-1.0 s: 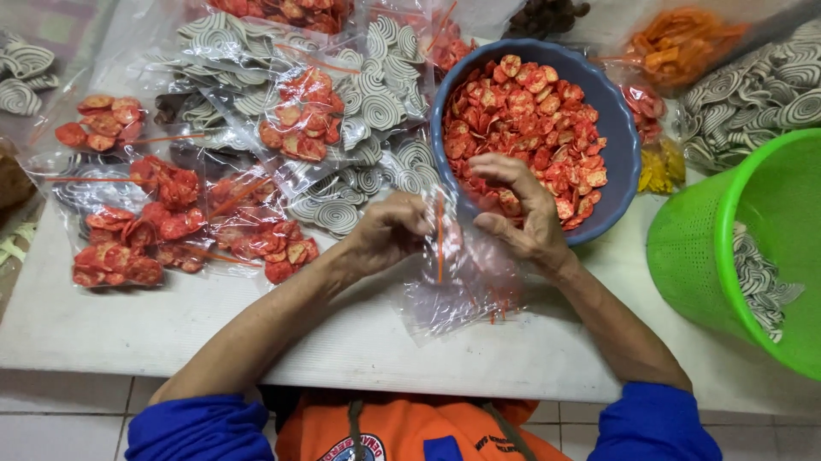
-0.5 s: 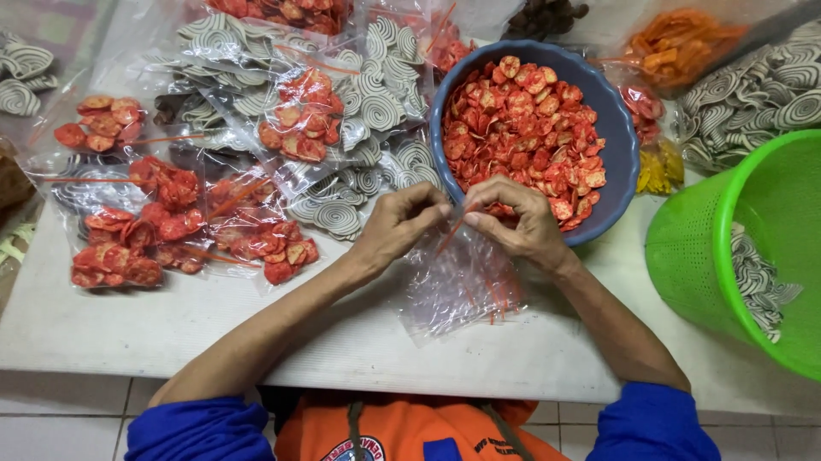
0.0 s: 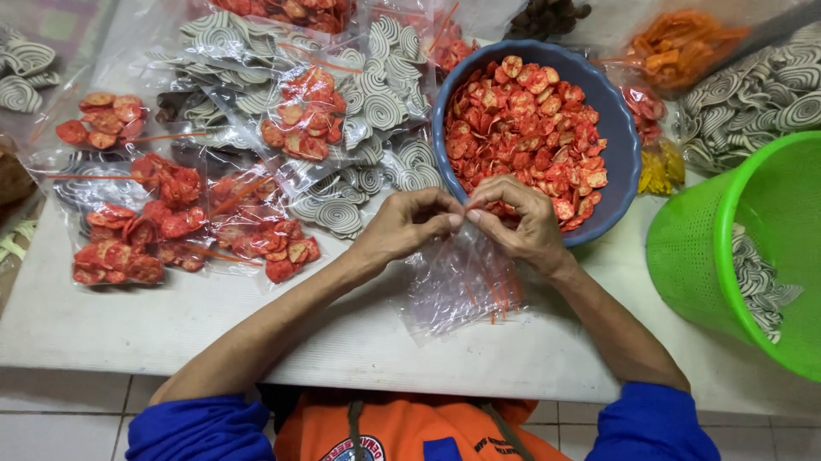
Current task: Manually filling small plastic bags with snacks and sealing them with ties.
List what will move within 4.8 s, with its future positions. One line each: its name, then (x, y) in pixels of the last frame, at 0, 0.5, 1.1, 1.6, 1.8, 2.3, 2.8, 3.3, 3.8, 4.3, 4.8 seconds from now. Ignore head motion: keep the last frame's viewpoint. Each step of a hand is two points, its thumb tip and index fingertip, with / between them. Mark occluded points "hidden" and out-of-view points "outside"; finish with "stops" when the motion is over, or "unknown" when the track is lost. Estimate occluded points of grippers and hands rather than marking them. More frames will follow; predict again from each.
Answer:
small clear zip bag with red strip: (458, 247) (461, 249) (458, 238) (459, 228) (461, 226) (469, 225) (473, 228) (479, 229) (479, 227) (474, 226) (462, 226)
left hand: (459, 220)/(461, 213) (460, 223)/(465, 216) (454, 214)/(460, 207) (453, 204)/(464, 188) (452, 210)/(465, 192) (449, 214)/(473, 198) (456, 224)/(482, 202) (459, 231)/(484, 210) (460, 233)/(478, 218) (464, 233)/(469, 221) (449, 220)/(460, 208)
right hand: (468, 213)/(470, 209) (471, 210)/(479, 209) (464, 214)/(461, 210) (469, 202)/(469, 206) (475, 200)/(473, 204) (481, 191)/(477, 196) (481, 190)/(479, 195) (482, 190)/(478, 197) (481, 192)/(477, 199) (481, 191)/(477, 198) (472, 196)/(466, 198)

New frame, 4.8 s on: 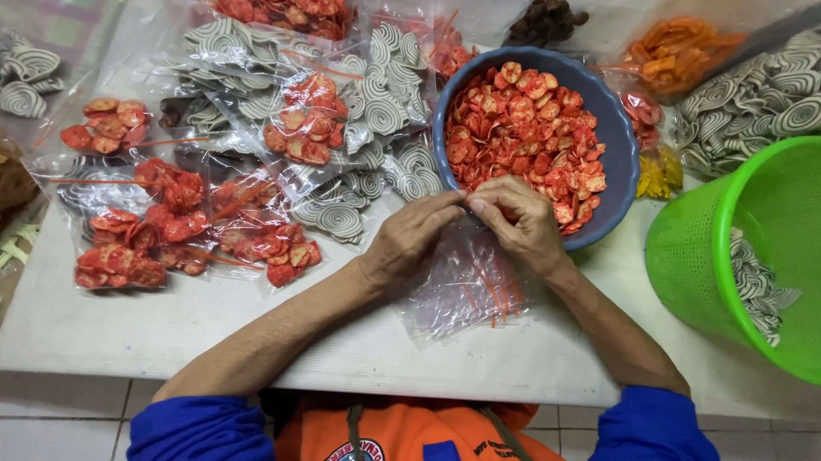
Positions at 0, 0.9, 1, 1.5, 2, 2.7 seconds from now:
small clear zip bag with red strip: (463, 229) (456, 229) (456, 230) (459, 241) (460, 250) (462, 253)
left hand: (450, 224)/(460, 212) (452, 209)/(453, 184) (453, 208)/(455, 183) (457, 214)/(460, 179) (457, 218)/(461, 210) (462, 233)/(465, 233)
right hand: (472, 200)/(466, 202) (468, 213)/(458, 211) (466, 215)/(456, 214) (471, 215)/(465, 213) stops

